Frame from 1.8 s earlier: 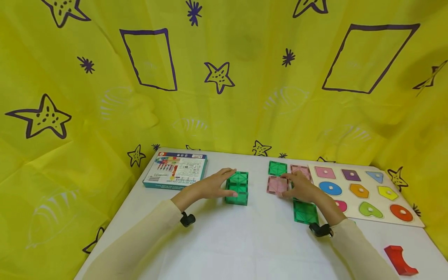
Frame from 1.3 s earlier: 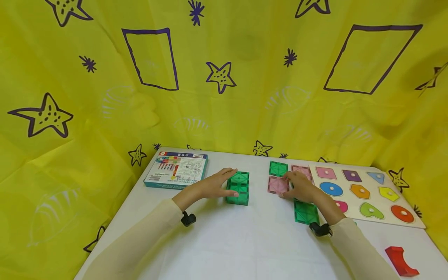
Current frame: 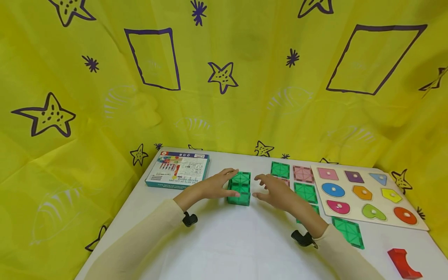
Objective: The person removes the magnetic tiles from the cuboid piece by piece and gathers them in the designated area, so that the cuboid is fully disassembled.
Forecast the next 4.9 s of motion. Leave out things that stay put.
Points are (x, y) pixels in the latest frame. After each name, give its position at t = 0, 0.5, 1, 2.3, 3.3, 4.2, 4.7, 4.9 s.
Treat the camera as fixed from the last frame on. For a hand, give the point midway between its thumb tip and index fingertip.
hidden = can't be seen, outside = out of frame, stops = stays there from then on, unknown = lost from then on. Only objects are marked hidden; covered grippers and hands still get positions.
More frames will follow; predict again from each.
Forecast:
green square magnetic tile: (239, 199) (239, 199) (238, 199) (250, 209) (283, 210) (279, 213) stops
right hand: (258, 188) (247, 195) (245, 197) (256, 203) (288, 202) (285, 208) (267, 189) (257, 182)

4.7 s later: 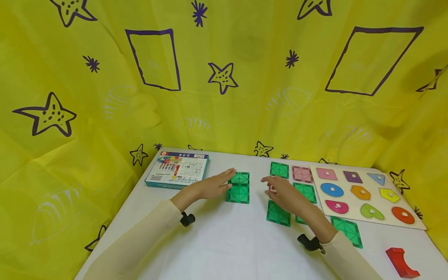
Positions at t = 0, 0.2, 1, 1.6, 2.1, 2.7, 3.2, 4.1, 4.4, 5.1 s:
green square magnetic tile: (240, 179) (240, 179) (240, 179) (239, 178) (240, 177) (243, 174) (255, 164) stops
right hand: (266, 188) (257, 182) (244, 175) (245, 174) (246, 172) (249, 169) (259, 159) (265, 157) (264, 161) (250, 176)

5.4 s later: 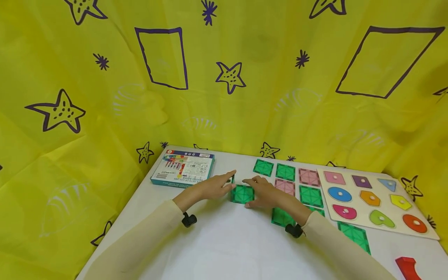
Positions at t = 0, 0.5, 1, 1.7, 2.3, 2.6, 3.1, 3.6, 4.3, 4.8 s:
green square magnetic tile: (243, 194) (244, 195) (247, 192) (260, 184) stops
green square magnetic tile: (232, 187) (233, 188) (232, 188) (232, 188) (232, 188) (232, 188) (233, 188) (234, 188) (239, 188) (252, 195)
left hand: (239, 178) (241, 178) (240, 179) (241, 179) (241, 179) (240, 179) (240, 178) (240, 179) (235, 180) (232, 196)
right hand: (247, 193) (247, 196) (250, 193) (263, 187) (261, 189) (250, 189) (237, 191) (236, 188) (242, 191) (256, 197)

